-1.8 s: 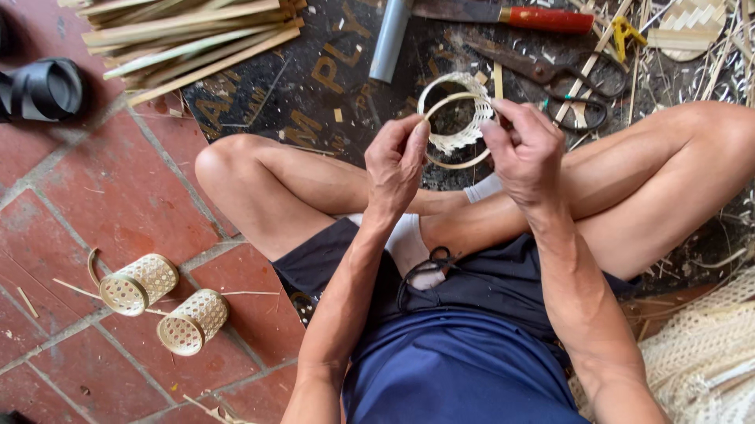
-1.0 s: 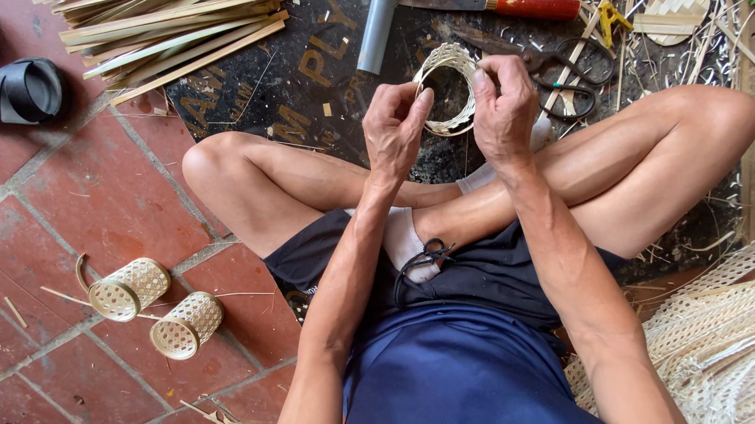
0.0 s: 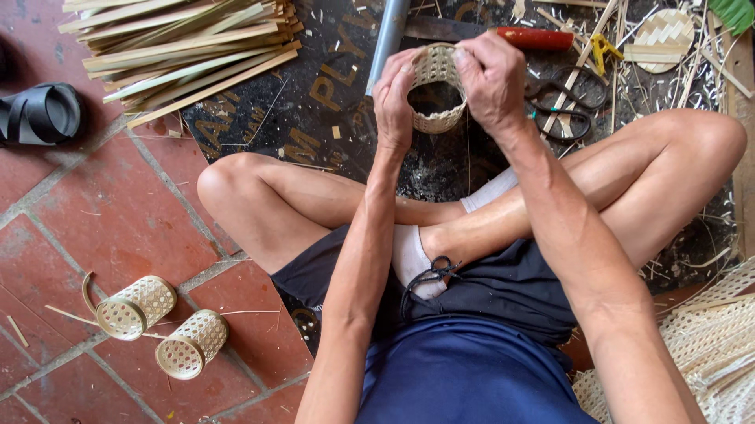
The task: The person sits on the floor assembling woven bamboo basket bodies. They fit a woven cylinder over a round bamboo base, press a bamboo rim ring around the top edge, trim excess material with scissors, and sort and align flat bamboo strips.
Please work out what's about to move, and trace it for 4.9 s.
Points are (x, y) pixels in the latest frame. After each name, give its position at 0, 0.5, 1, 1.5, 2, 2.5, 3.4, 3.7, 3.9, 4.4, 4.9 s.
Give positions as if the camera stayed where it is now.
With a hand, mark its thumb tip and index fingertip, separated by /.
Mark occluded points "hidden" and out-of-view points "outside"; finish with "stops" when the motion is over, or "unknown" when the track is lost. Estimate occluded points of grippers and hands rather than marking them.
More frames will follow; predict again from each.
woven bamboo cylinder: (436, 90) (437, 103) (441, 106) (438, 108) (437, 112) (438, 91) (472, 91) (469, 86) (461, 85) (479, 138) (479, 132)
bamboo rim ring: (436, 80) (436, 98) (440, 105) (435, 110) (438, 117) (407, 85) (440, 82) (441, 77) (435, 72) (480, 118) (484, 126)
left hand: (406, 71)/(424, 53) (415, 73)/(441, 65) (413, 79)/(426, 60) (424, 154)/(426, 112) (439, 149)/(435, 130) (409, 113)/(412, 102) (431, 119)/(423, 95) (432, 115)/(422, 90) (432, 113)/(425, 88) (463, 148)/(475, 125) (464, 172)/(487, 158)
right hand: (458, 44)/(457, 53) (460, 68)/(461, 72) (465, 74)/(463, 71) (474, 112)/(471, 98) (474, 110)/(447, 83) (500, 106)/(483, 105) (499, 128)/(490, 114) (509, 127)/(492, 108) (533, 101)/(517, 91) (494, 157)/(517, 52) (477, 168)/(475, 153)

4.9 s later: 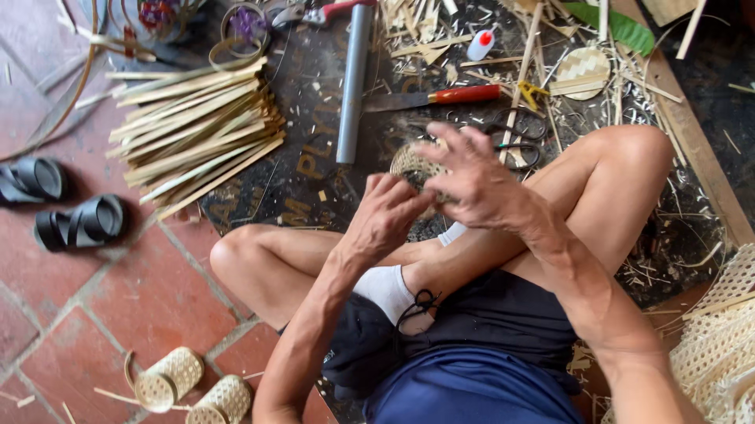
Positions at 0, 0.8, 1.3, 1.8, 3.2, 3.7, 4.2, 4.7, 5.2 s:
woven bamboo cylinder: (420, 174) (404, 164) (407, 165) (411, 165) (400, 152) stops
bamboo rim ring: (419, 170) (404, 164) (404, 165) (408, 164) (399, 152) stops
left hand: (422, 209)/(436, 194) (408, 196)/(415, 182) (386, 176)/(385, 169) (390, 176)/(389, 170) (354, 148)/(357, 150) (336, 131)/(332, 116) (335, 116)/(340, 104) (357, 157)/(358, 150) (387, 180)/(379, 165)
right hand: (438, 204)/(432, 192) (464, 136)/(460, 125) (432, 142)/(432, 143) (431, 150)/(433, 149) (451, 113)/(454, 114) (477, 98)/(474, 101) (490, 79)/(485, 84) (494, 128)/(500, 114) (474, 134)/(486, 126)

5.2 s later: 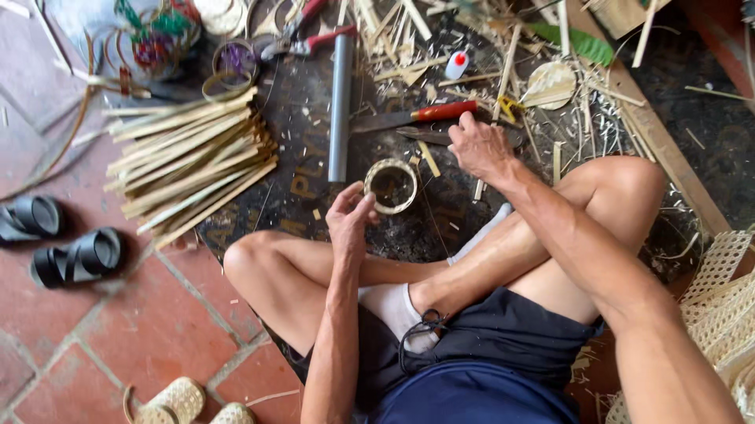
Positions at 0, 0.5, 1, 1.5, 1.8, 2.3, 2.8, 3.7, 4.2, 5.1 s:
woven bamboo cylinder: (390, 186) (385, 173) (385, 162) (381, 159) (383, 161) (384, 162) (384, 155) (386, 158) (388, 161) (389, 164)
bamboo rim ring: (390, 186) (384, 174) (383, 161) (379, 158) (381, 160) (382, 161) (383, 155) (385, 157) (387, 160) (389, 163)
left hand: (370, 195)/(362, 182) (372, 190)/(364, 175) (373, 178)/(366, 161) (370, 174)/(364, 156) (367, 172)/(365, 156) (368, 173)/(364, 156) (366, 166)/(364, 152) (371, 174)/(361, 155) stops
right hand: (450, 146)/(460, 138) (416, 174)/(414, 162) (412, 163)/(411, 151) (412, 164)/(408, 149) (408, 164)/(408, 141) (410, 166)/(408, 143) (410, 159)/(410, 138) (407, 162)/(411, 138) (406, 163)/(410, 142) (406, 167)/(410, 145)

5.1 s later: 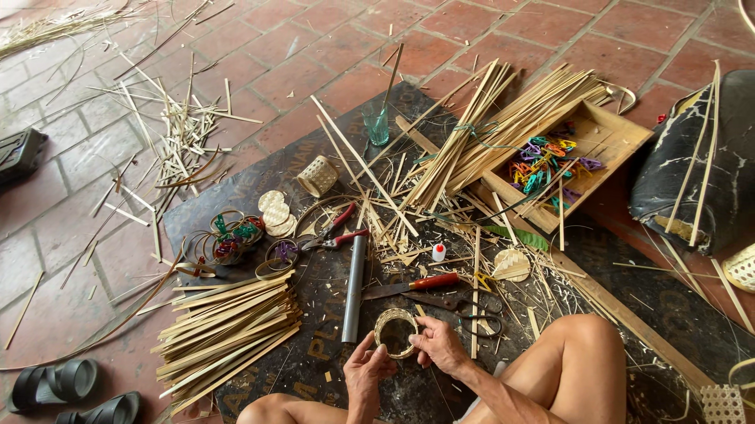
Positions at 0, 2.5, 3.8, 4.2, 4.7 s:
left hand: (383, 345)/(374, 331) outside (410, 400)/(415, 393) (358, 271)/(356, 270) (396, 228)/(400, 228)
right hand: (411, 336)/(414, 318) (427, 326)/(426, 325) (433, 326)/(432, 323) (429, 320)/(425, 316) (440, 308)/(435, 309)

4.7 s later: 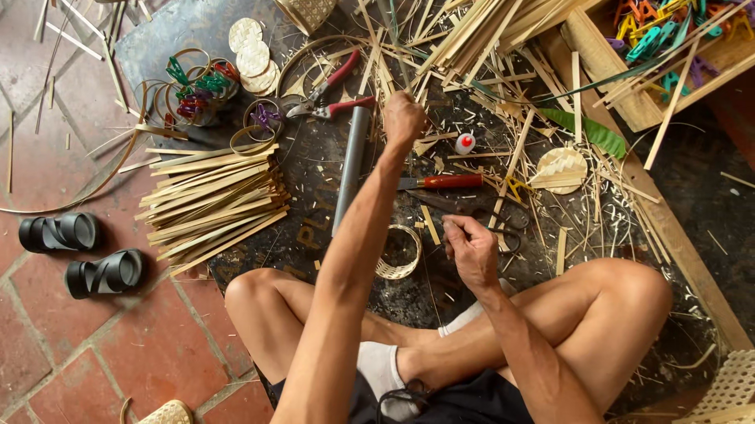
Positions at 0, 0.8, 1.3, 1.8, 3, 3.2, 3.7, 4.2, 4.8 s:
left hand: (413, 101)/(419, 102) (314, 213)/(315, 208) (327, 208)/(325, 202) (252, 204)/(246, 193) (275, 220)/(276, 219) (271, 220)/(278, 214) (283, 224)/(284, 217) (290, 218)/(291, 214) (340, 237)/(339, 233)
right hand: (447, 224)/(442, 221) (436, 228)/(433, 227) (470, 220)/(464, 215) (448, 223)/(446, 217) (440, 250)/(441, 247) (441, 252)/(443, 248) (432, 248)/(435, 246) (434, 245)/(435, 244) (436, 235)/(436, 231)

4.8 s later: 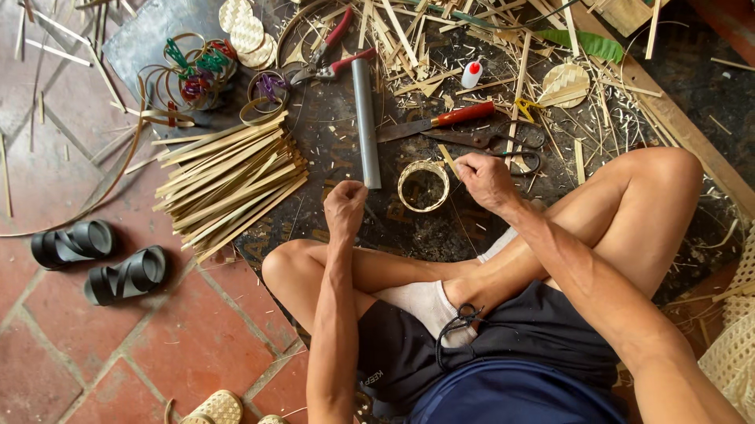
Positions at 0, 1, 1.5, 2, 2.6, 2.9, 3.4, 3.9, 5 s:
flat bamboo strip: (517, 100) (520, 129) (606, 55) (665, 32) (664, 43) (642, 55) (631, 71) (618, 69) (606, 72)
left hand: (364, 188)/(361, 186) (403, 205)/(397, 189) (371, 191)/(368, 184) (361, 186)/(360, 186) (342, 178)/(347, 181) (418, 59)/(422, 58) outside outside outside
right hand: (458, 164)/(457, 162) (521, 73)/(537, 61) outside/(658, 13) (663, 34)/(667, 23) (651, 52)/(641, 56) (632, 64)/(629, 59) (632, 69)/(624, 68) (622, 68)/(610, 69) (607, 74)/(600, 73)

